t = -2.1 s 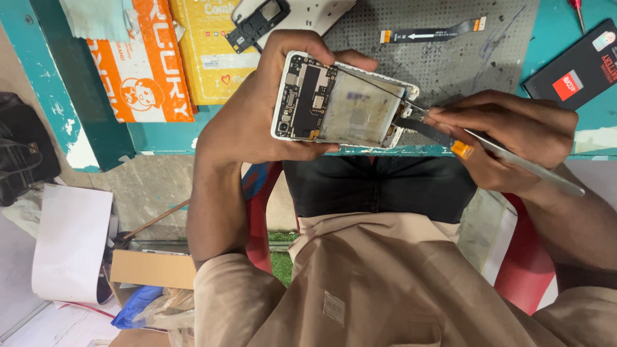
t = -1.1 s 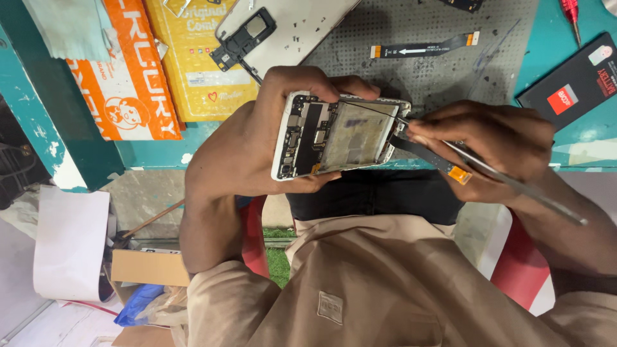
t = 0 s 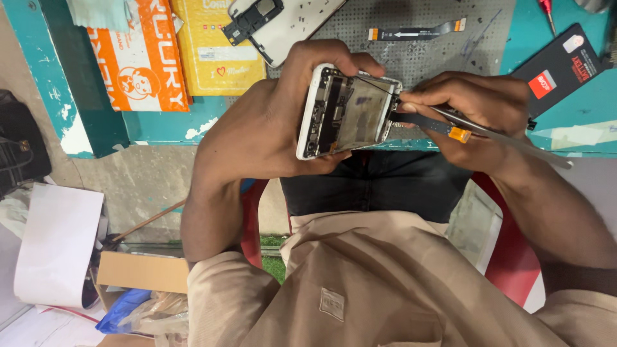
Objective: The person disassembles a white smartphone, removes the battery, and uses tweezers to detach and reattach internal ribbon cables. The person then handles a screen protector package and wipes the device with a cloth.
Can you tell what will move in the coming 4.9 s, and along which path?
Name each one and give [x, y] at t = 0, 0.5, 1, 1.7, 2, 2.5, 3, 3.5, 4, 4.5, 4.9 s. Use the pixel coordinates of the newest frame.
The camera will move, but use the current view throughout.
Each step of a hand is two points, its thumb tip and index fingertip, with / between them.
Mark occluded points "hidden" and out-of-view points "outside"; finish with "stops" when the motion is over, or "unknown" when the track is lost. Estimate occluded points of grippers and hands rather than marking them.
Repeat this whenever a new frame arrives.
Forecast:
white smartphone with cracked screen: [347, 112] [389, 72] [417, 82] [363, 63] [406, 73] [383, 100] [331, 127] [341, 126] [352, 138] [364, 149] [360, 146]
metal tweezers: [487, 133] [526, 80] [530, 58] [463, 136] [570, 120] [578, 131] [576, 169] [540, 234] [529, 233] [532, 224] [530, 216]
left hand: [339, 158]/[337, 72] [414, 127]/[367, 25] [413, 78]/[418, 66] [369, 57]/[360, 70] [346, 99]/[329, 62] [372, 173]/[384, 44] [323, 186]/[281, 41] [331, 184]/[283, 64] [349, 194]/[297, 82] [370, 203]/[310, 101] [372, 198]/[313, 95]
right hand: [410, 106]/[414, 97] [442, 75]/[433, 77] [454, 62]/[438, 62] [420, 103]/[417, 94] [507, 80]/[478, 108] [500, 102]/[470, 129] [594, 212]/[554, 146] [496, 251]/[515, 201] [488, 245]/[513, 210] [493, 237]/[523, 210] [497, 228]/[533, 205]

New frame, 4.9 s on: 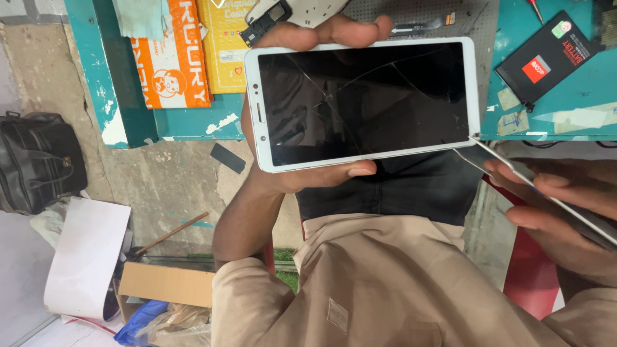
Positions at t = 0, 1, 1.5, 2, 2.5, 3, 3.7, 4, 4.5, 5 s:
white smartphone with cracked screen: [362, 104] [358, 105] [351, 102] [346, 101] [343, 102] [340, 100] [343, 106] [352, 97] [364, 87] [360, 97]
metal tweezers: [545, 199] [544, 193] [550, 190] [549, 194] [546, 195] [545, 177] [535, 205] [538, 208] [531, 204] [556, 196]
left hand: [376, 165]/[315, 46] [374, 171]/[314, 52] [365, 165]/[301, 53] [358, 166]/[296, 54] [356, 165]/[294, 63] [347, 161]/[289, 53] [353, 170]/[294, 67] [359, 163]/[301, 72] [352, 147]/[306, 44] [348, 159]/[304, 69]
right hand: [512, 215]/[546, 185] [507, 199]/[532, 168] [512, 199]/[544, 178] [514, 200]/[543, 182] [508, 198]/[536, 174] [525, 190]/[539, 165] [488, 196]/[518, 166] [486, 192]/[523, 161] [493, 192]/[506, 160] [492, 192]/[525, 164]

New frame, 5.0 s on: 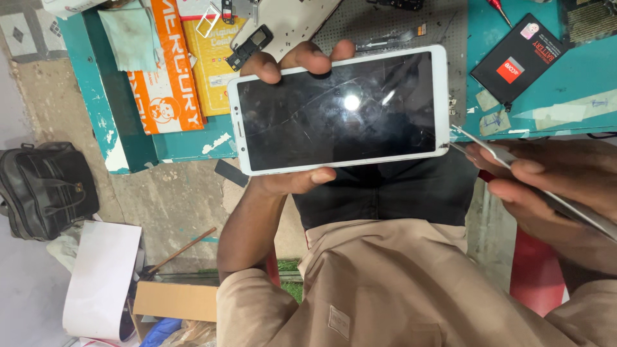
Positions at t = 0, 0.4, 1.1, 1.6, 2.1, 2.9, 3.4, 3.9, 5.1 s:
white smartphone with cracked screen: [339, 110] [346, 106] [358, 97] [363, 98] [367, 102] [373, 98] [382, 105] [388, 110] [392, 110]
metal tweezers: [540, 191] [540, 181] [521, 211] [528, 200] [523, 178] [526, 190] [529, 202] [543, 201] [508, 225]
left hand: [334, 168]/[284, 89] [338, 162]/[293, 84] [332, 147]/[310, 67] [331, 134]/[324, 60] [323, 127]/[339, 55] [319, 104]/[354, 57] [325, 114]/[363, 62] [333, 120]/[367, 64] [336, 120]/[368, 64]
right hand: [481, 191]/[505, 162] [490, 187]/[523, 152] [469, 200]/[498, 174] [472, 188]/[492, 154] [501, 191]/[496, 163] [514, 230]/[477, 173] [425, 185]/[422, 127] [425, 180]/[429, 144] [461, 212]/[422, 172]

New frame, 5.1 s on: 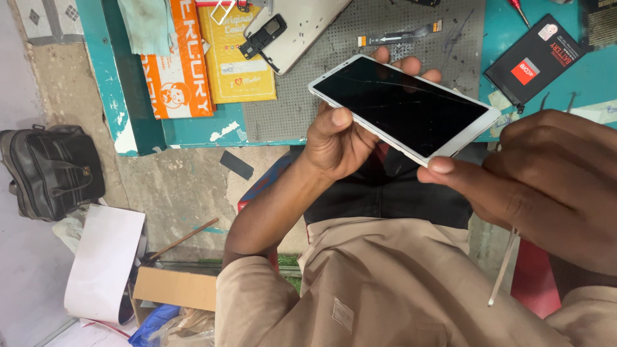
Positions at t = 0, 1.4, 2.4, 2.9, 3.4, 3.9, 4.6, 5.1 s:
white smartphone with cracked screen: [405, 107] [399, 103] [389, 90] [328, 93] [378, 130] [384, 127] [316, 70] [340, 75]
metal tweezers: [516, 227] [519, 210] [514, 214] [473, 232] [548, 122] [532, 131] [465, 42] [447, 4]
left hand: [348, 114]/[383, 60] [348, 108]/[379, 56] [330, 106]/[372, 40] [267, 161]/[330, 15] [308, 155]/[411, 103] [318, 137]/[416, 120] [260, 39]/[346, 34] [289, 45]/[375, 47]
right hand: [468, 213]/[432, 170] [448, 165]/[435, 151] [442, 151]/[442, 150] [438, 185]/[420, 154] [599, 102]/[528, 66] [606, 95]/[567, 23] [446, 61]/[479, 10] [470, 27]/outside

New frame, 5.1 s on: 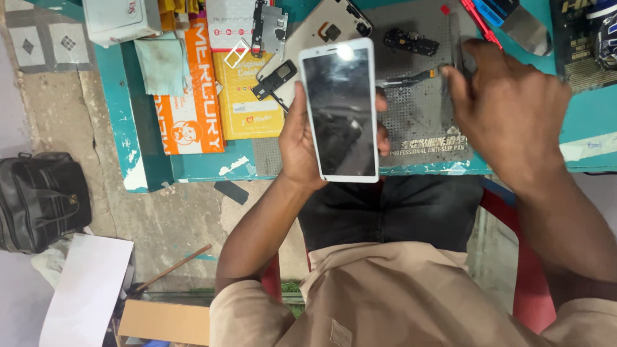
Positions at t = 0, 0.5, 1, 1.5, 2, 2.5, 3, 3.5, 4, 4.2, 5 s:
white smartphone with cracked screen: [340, 112] [287, 98] [353, 122] [379, 140] [392, 136] [377, 136] [379, 134] [370, 140] stops
black ribbon cable with orange ends: [403, 81] [398, 83] [398, 83] [381, 90] stops
orange and white Mercury package: [186, 92] [186, 92] [186, 92] [186, 92] [186, 92] [186, 92] [186, 92] [186, 92] [186, 92] [188, 91] [170, 92]
left hand: [294, 84]/[370, 89] [241, 83]/[294, 53] [298, 103]/[375, 94] [336, 198]/[363, 109] [263, 133]/[292, 99] [350, 166]/[336, 126] [356, 173]/[348, 121] [338, 143]/[327, 119] [218, 92]/[189, 78] [218, 96]/[172, 84] [185, 99]/[180, 101]
right hand: [449, 75]/[466, 51] [414, 92]/[426, 78] [423, 100]/[428, 89] [466, 152]/[457, 147] [468, 139]/[465, 136] [445, 131]/[436, 129] [456, 128]/[433, 130] [450, 126]/[438, 132] [458, 123]/[437, 128] [455, 121]/[437, 128] [456, 117]/[442, 125]

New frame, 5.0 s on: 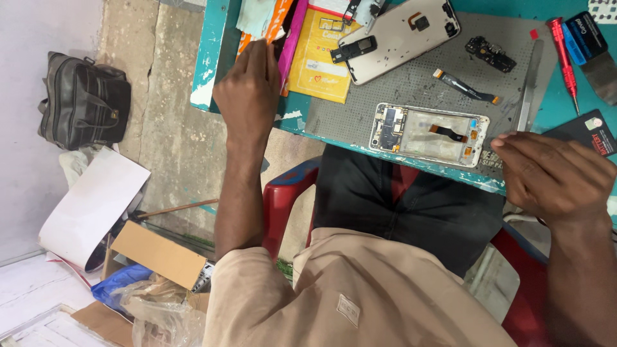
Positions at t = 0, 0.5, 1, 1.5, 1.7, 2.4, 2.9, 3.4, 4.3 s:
orange and white Mercury package: [270, 27] [267, 22] [260, 35] [236, 47] [222, 52] [221, 52] [419, 54] [514, 106] [518, 125]
left hand: [270, 45]/[264, 46] [258, 46]/[253, 30] [246, 68]/[239, 52] [233, 81]/[217, 68] [220, 79]/[202, 66] [199, 75]/[205, 45] [351, 112]/[342, 93] [407, 126]/[408, 101] [417, 142]/[412, 128]
right hand: [514, 141]/[499, 144] [521, 139]/[504, 143] [518, 137]/[502, 138] [520, 133]/[506, 137] [520, 137]/[508, 141] [521, 138]/[511, 142] [509, 163]/[532, 133] [485, 156]/[499, 161] [504, 159]/[508, 171]

